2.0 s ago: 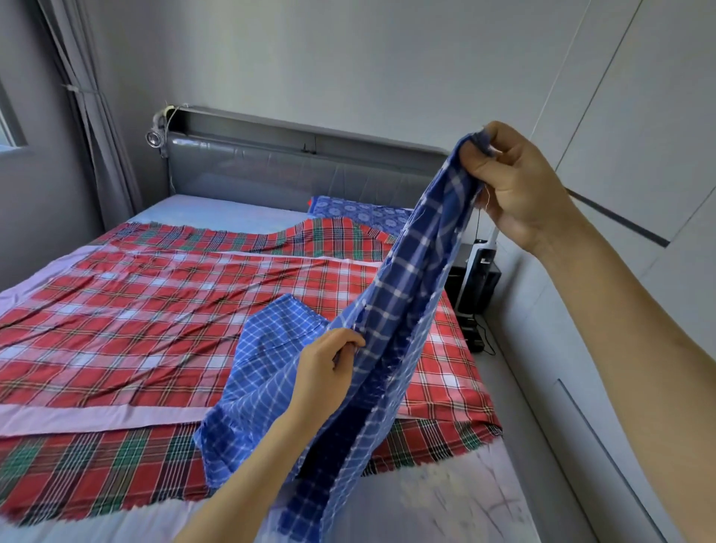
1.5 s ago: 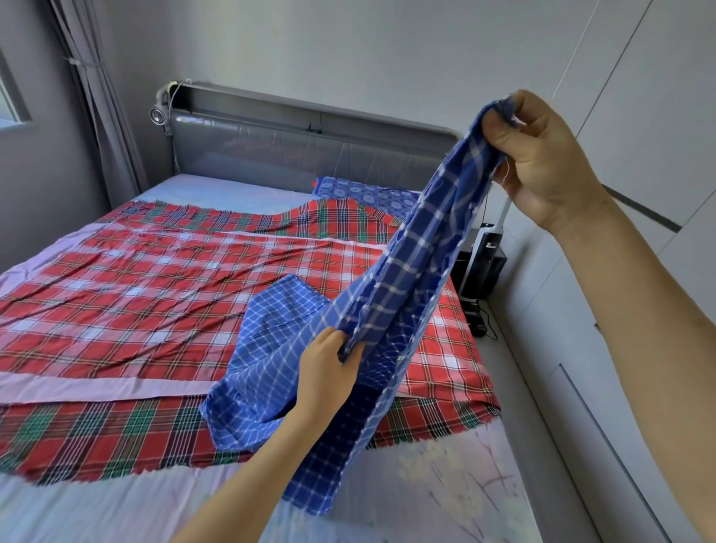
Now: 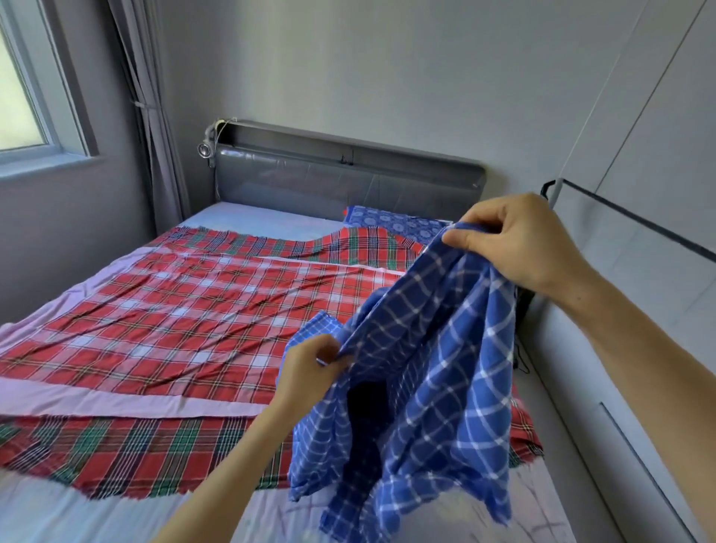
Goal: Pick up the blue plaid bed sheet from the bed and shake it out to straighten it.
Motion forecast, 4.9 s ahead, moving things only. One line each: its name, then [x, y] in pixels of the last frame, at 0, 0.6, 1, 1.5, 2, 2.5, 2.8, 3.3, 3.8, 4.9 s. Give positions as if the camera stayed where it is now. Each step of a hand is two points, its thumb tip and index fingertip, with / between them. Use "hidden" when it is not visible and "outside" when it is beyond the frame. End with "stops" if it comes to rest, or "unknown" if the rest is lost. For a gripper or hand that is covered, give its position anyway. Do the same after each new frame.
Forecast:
blue plaid bed sheet: [408, 375] [408, 375] [420, 385] [424, 383] [420, 362] [411, 385] [413, 395] [396, 370] [418, 378] [408, 413]
left hand: [350, 357]/[338, 364] [334, 373]/[347, 368] [415, 317]/[381, 331] [344, 345]/[345, 350] [275, 315]/[269, 312] [248, 307]/[258, 319] [275, 300]/[263, 310] [234, 291]/[234, 295] [179, 334]/[176, 329] [108, 391]/[106, 396]
right hand: [440, 230]/[447, 240] [441, 187]/[453, 199] [425, 214]/[441, 230] [463, 222]/[475, 240] [504, 205]/[509, 220] [532, 273]/[550, 294] [532, 283]/[543, 303] [538, 261]/[560, 282] [572, 255]/[578, 280] [526, 286]/[529, 294]

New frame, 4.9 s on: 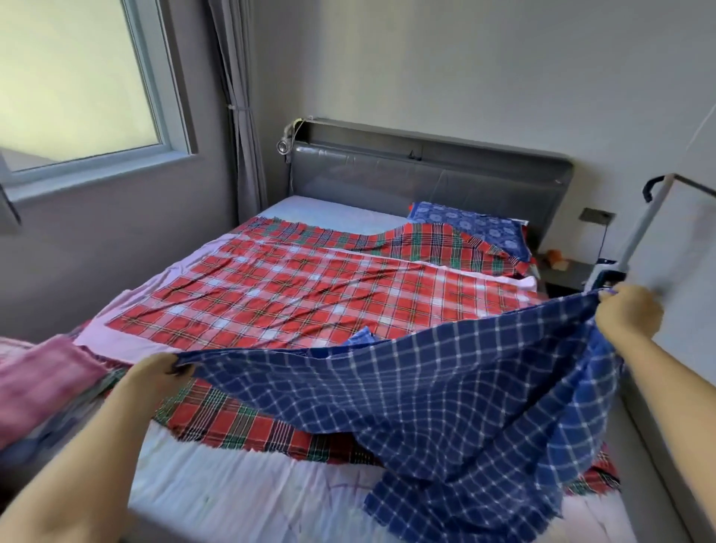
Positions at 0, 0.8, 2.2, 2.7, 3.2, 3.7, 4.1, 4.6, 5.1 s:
blue plaid bed sheet: [459, 409] [441, 411] [353, 275] [325, 227] [353, 106] [324, 190] [274, 305] [250, 413] [272, 430]
left hand: [196, 348]/[194, 352] [228, 315]/[228, 322] unknown
right hand: [609, 292]/[612, 301] [612, 336]/[607, 334] [465, 194]/[479, 205] [425, 223]/[431, 212] outside [433, 184]/[438, 182] [386, 371]/[380, 365] outside outside

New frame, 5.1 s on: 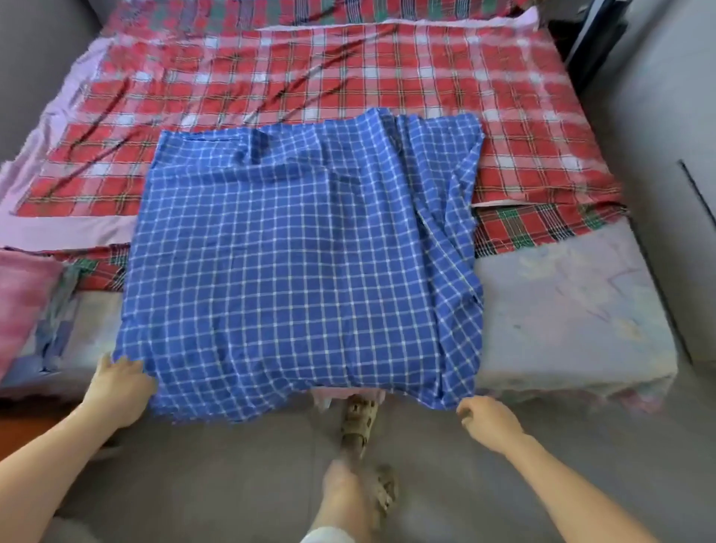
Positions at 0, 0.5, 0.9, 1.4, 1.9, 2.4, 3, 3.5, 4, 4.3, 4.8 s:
blue plaid bed sheet: [308, 263] [332, 230] [368, 225] [414, 220] [453, 234] [443, 252] [461, 277] [418, 273] [456, 268] [464, 268] [460, 263]
left hand: [144, 386]/[154, 381] [368, 279]/[379, 282] [411, 261]/[415, 264] [440, 260]/[438, 256] [526, 313]/[506, 300] [531, 294]/[531, 292] [547, 299]/[555, 293] [472, 304]/[496, 316] [517, 253]/[516, 250] [533, 239]/[524, 234] [528, 245]/[519, 242]
right hand: [463, 416]/[455, 407] [475, 306]/[495, 298] [486, 304]/[498, 315] [546, 349]/[544, 351] [538, 346]/[533, 347] [526, 336]/[529, 338] [585, 406]/[583, 402] [504, 383]/[500, 391] [560, 421]/[577, 420] [566, 407]/[570, 402] [567, 402]/[562, 404]

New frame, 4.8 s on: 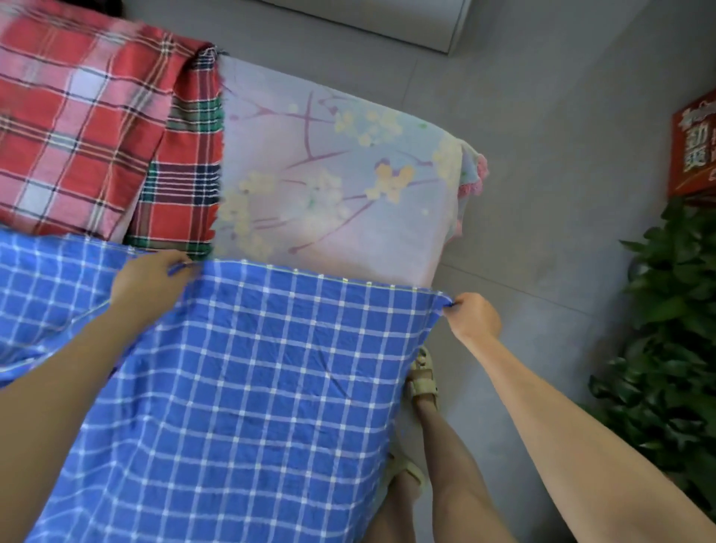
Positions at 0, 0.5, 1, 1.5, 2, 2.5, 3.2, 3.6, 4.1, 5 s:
blue plaid bed sheet: [190, 397] [79, 427] outside outside outside outside [13, 304] outside outside [241, 393]
left hand: [199, 264]/[190, 271] [115, 313]/[115, 310] outside outside outside outside outside outside outside [396, 318]/[390, 332]
right hand: [448, 308]/[448, 312] [178, 253]/[186, 250] [24, 285]/[41, 266] outside/[9, 256] outside outside outside outside [138, 250]/[150, 258] [423, 309]/[426, 278]

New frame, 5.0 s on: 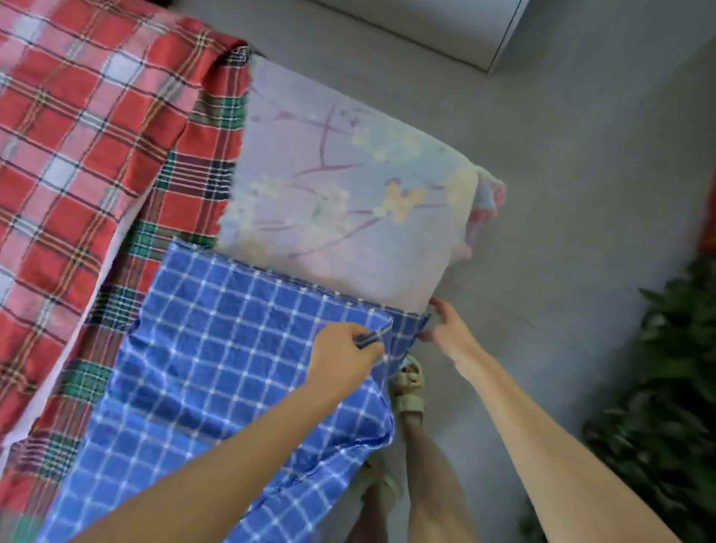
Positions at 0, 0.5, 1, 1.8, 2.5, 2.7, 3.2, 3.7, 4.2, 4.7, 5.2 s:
blue plaid bed sheet: [218, 392] [229, 398] [180, 489] outside hidden hidden hidden hidden hidden hidden hidden
left hand: [380, 343]/[369, 358] [402, 377]/[387, 392] [345, 471]/[338, 489] outside unknown
right hand: [414, 333]/[422, 301] [437, 359]/[452, 364] [357, 435]/[358, 443] outside unknown

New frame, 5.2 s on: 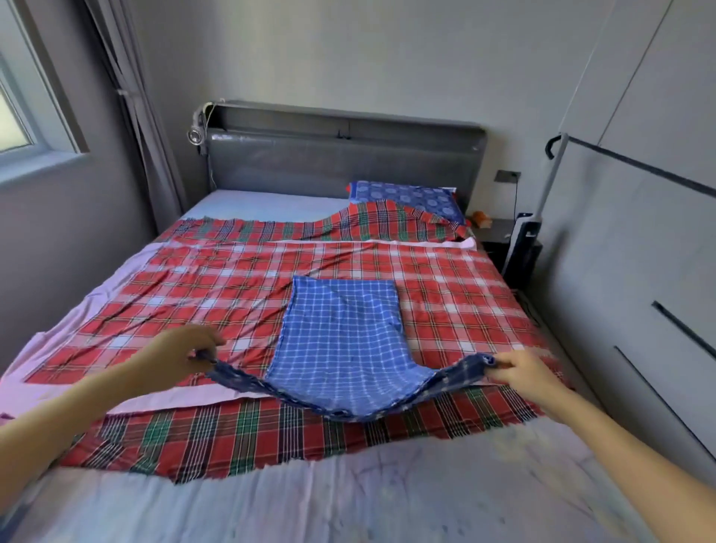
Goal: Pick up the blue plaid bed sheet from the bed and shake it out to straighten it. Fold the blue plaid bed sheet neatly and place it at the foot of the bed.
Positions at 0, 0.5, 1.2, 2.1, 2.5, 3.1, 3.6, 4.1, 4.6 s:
blue plaid bed sheet: [345, 353] [370, 507] [353, 451] [345, 395] [344, 408] [345, 415] [347, 371] [345, 375] [339, 375]
left hand: [207, 368]/[208, 369] outside [231, 364]/[222, 377] [276, 331]/[274, 332] [290, 354]/[276, 344] [266, 495]/[256, 504] [272, 363]/[273, 361] [283, 325]/[285, 328] [376, 384]/[374, 373]
right hand: [480, 373]/[474, 373] outside [474, 384]/[469, 389] [420, 341]/[421, 344] [414, 354]/[427, 348] [430, 506]/[435, 508] [425, 365]/[426, 361] [412, 330]/[412, 335] [395, 367]/[405, 370]

